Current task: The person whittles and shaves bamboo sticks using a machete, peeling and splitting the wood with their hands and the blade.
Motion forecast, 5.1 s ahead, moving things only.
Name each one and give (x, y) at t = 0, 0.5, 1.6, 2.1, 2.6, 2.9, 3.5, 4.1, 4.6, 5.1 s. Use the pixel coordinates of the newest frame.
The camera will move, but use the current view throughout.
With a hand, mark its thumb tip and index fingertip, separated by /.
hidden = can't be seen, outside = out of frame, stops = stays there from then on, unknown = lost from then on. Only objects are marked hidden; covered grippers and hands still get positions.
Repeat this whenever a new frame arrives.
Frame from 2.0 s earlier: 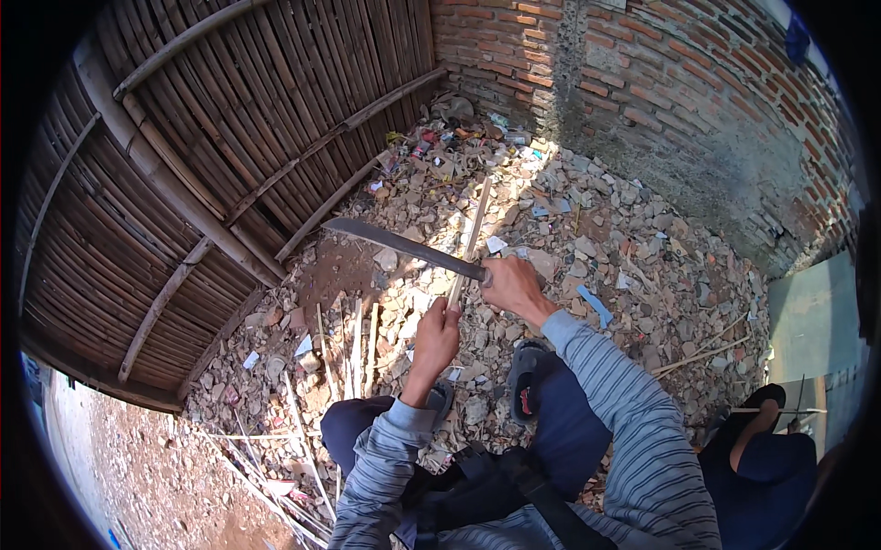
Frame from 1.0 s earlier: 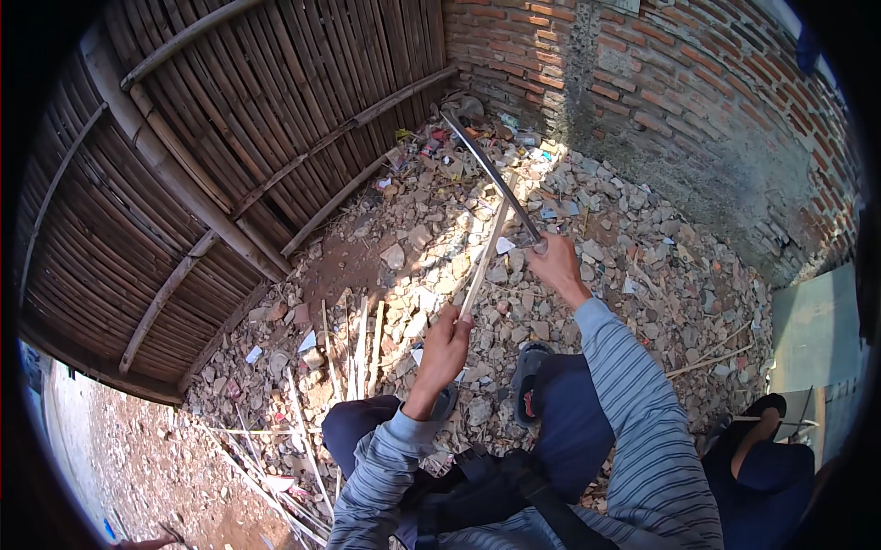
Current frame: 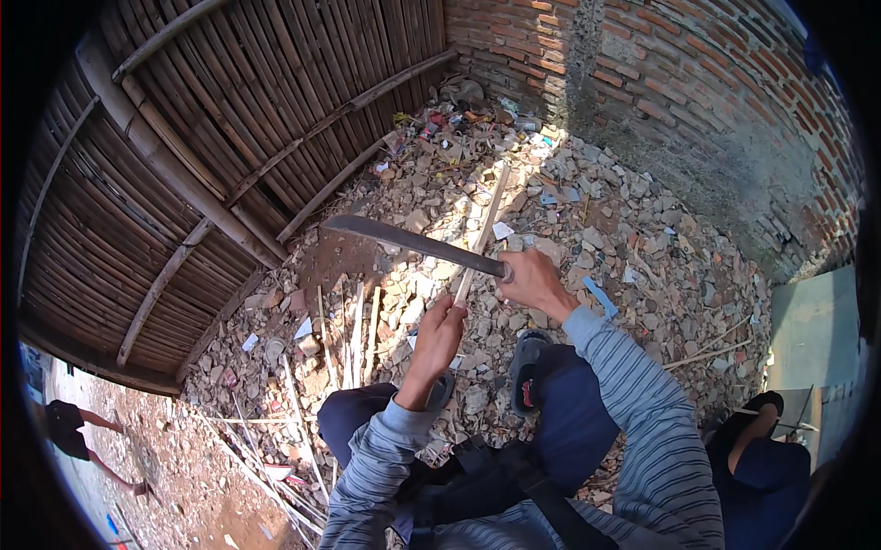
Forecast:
machete: (421, 243) (429, 235) (455, 200) (500, 173) (429, 251) (420, 260) (433, 241) (409, 268) (418, 246) (421, 240)
thin bamboo strip: (479, 246) (485, 243) (486, 248) (497, 256) (479, 245) (476, 245) (475, 244) (473, 245) stops
left hand: (459, 303)/(462, 318) (463, 303)/(466, 315) (461, 312)/(464, 327) (473, 316)/(476, 320) (458, 299)/(472, 313) stops
right hand: (503, 284)/(497, 268) (506, 274)/(506, 266) (512, 260)/(515, 251) (536, 243)/(538, 238) (494, 284)/(512, 274) (484, 291)/(505, 274) (498, 284)/(510, 252) (490, 298)/(503, 282) (500, 284)/(506, 280) (496, 282)/(504, 281)

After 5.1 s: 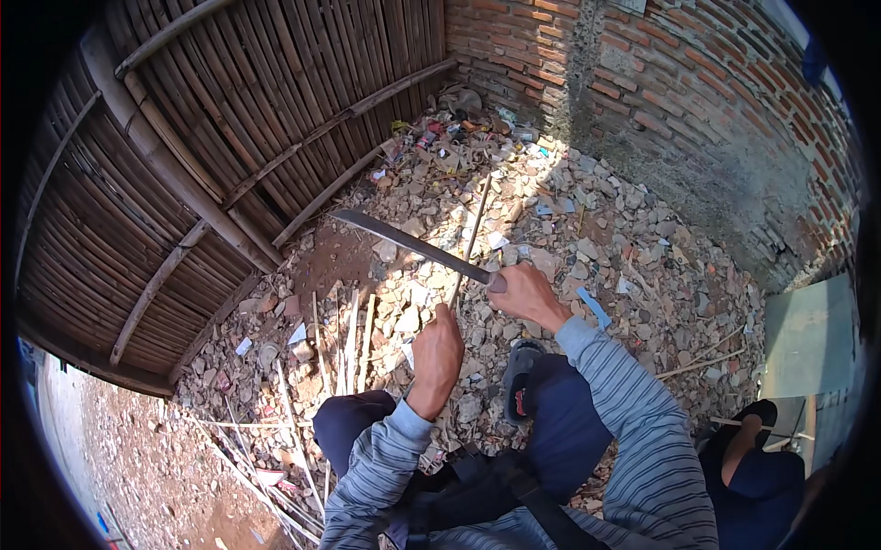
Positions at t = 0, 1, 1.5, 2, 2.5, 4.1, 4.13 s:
machete: (420, 246) (430, 241) (464, 204) (463, 221) (454, 241) (500, 212) (498, 210)
thin bamboo strip: (467, 256) (473, 257) (483, 262) (483, 273) (483, 274) (497, 288) (497, 286)
left hand: (455, 313)/(446, 318) (459, 318)/(451, 323) (463, 323)/(456, 322) (456, 337)/(452, 334) (457, 340)/(452, 341) (463, 354)/(461, 349) (462, 355)/(461, 350)
right hand: (494, 289)/(502, 289) (504, 282)/(511, 278) (523, 260)/(533, 258) (528, 267)/(537, 264) (528, 273)/(536, 266) (543, 267)/(550, 263) (543, 266)/(550, 262)

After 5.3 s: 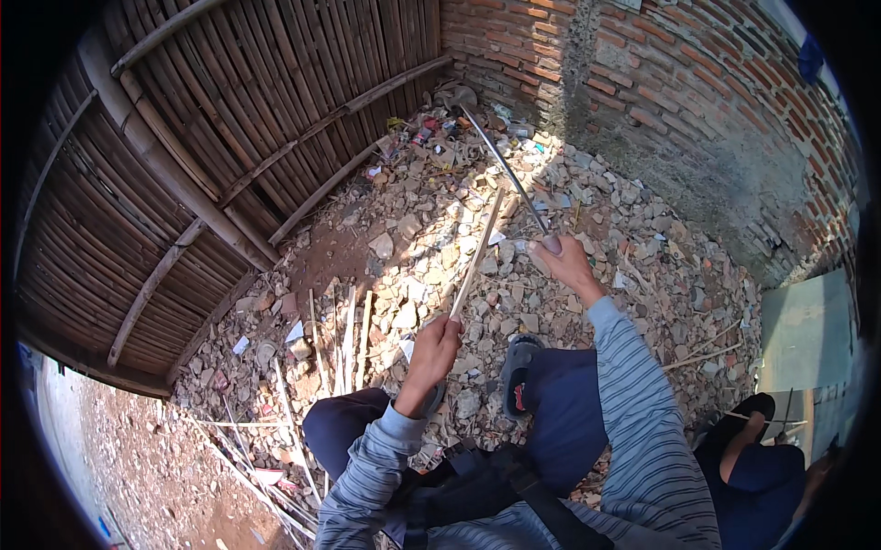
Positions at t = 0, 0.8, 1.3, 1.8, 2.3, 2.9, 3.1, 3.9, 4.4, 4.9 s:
machete: (509, 173) (429, 252) (418, 251) (425, 253) (420, 259) (440, 235) (419, 268) (408, 267) (423, 245) (405, 266)
right hand: (535, 248)/(545, 253) (481, 294)/(508, 293) (486, 291)/(503, 284) (504, 286)/(504, 279) (500, 297)/(498, 289) (508, 282)/(511, 276) (503, 296)/(502, 287) (491, 295)/(495, 295) (497, 290)/(496, 283) (493, 295)/(491, 290)

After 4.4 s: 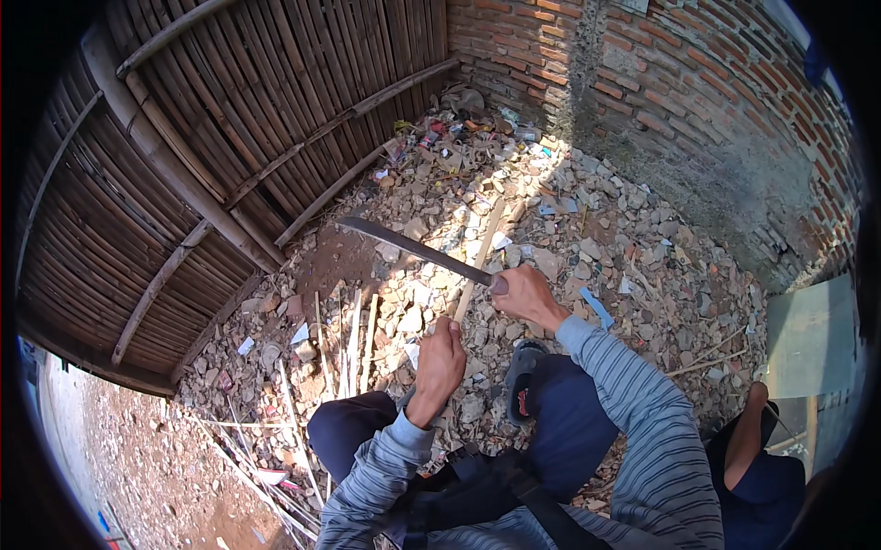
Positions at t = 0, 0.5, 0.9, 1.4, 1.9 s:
machete: (424, 252) (406, 272) (436, 235) (401, 281) (411, 276)

